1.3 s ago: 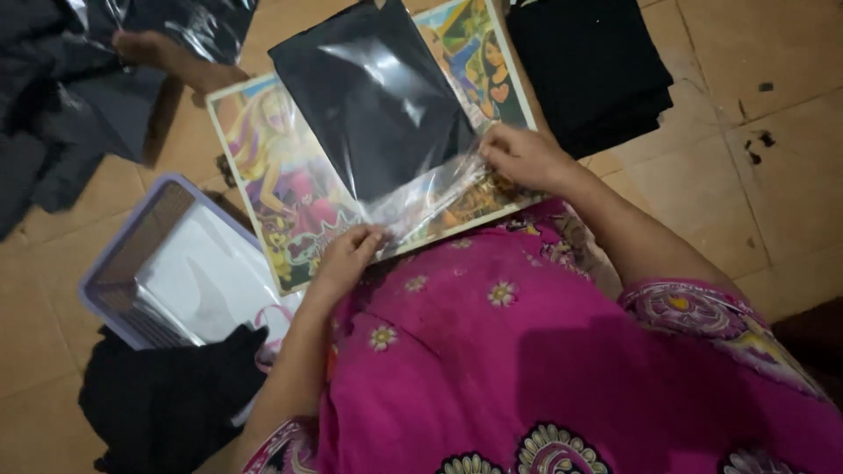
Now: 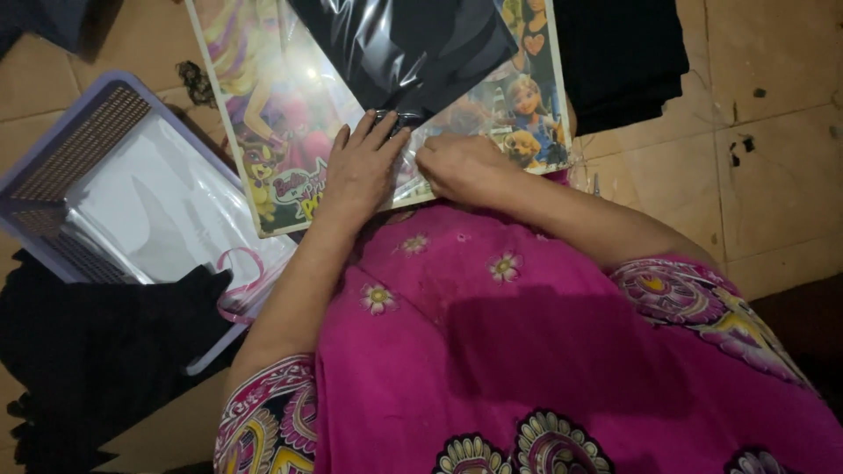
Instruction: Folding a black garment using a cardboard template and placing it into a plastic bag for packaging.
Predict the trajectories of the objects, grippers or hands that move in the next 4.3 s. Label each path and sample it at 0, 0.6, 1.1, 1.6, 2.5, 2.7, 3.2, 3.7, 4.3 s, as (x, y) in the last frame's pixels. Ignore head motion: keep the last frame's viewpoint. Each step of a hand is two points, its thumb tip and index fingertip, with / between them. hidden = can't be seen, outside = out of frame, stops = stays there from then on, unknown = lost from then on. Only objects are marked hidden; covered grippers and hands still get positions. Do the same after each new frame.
black garment in clear plastic bag: (398, 46) (396, 45) (431, 51) (430, 60) (424, 71) (424, 69) (424, 63) (422, 64) (429, 74)
left hand: (397, 153)/(407, 133) (393, 156)/(407, 132) (395, 163)/(404, 133) (388, 180)/(389, 175) (370, 158)/(371, 159) (375, 148)/(370, 153) (373, 152)/(357, 147) (376, 179)/(366, 143) (377, 189)/(395, 117)
right hand: (429, 174)/(433, 165) (431, 178)/(433, 162) (605, 262)/(611, 258) (517, 185)/(509, 155) (513, 131)/(513, 132) (516, 126)/(516, 127) (512, 121)/(519, 116) (510, 115)/(516, 106) (485, 125)/(469, 129)

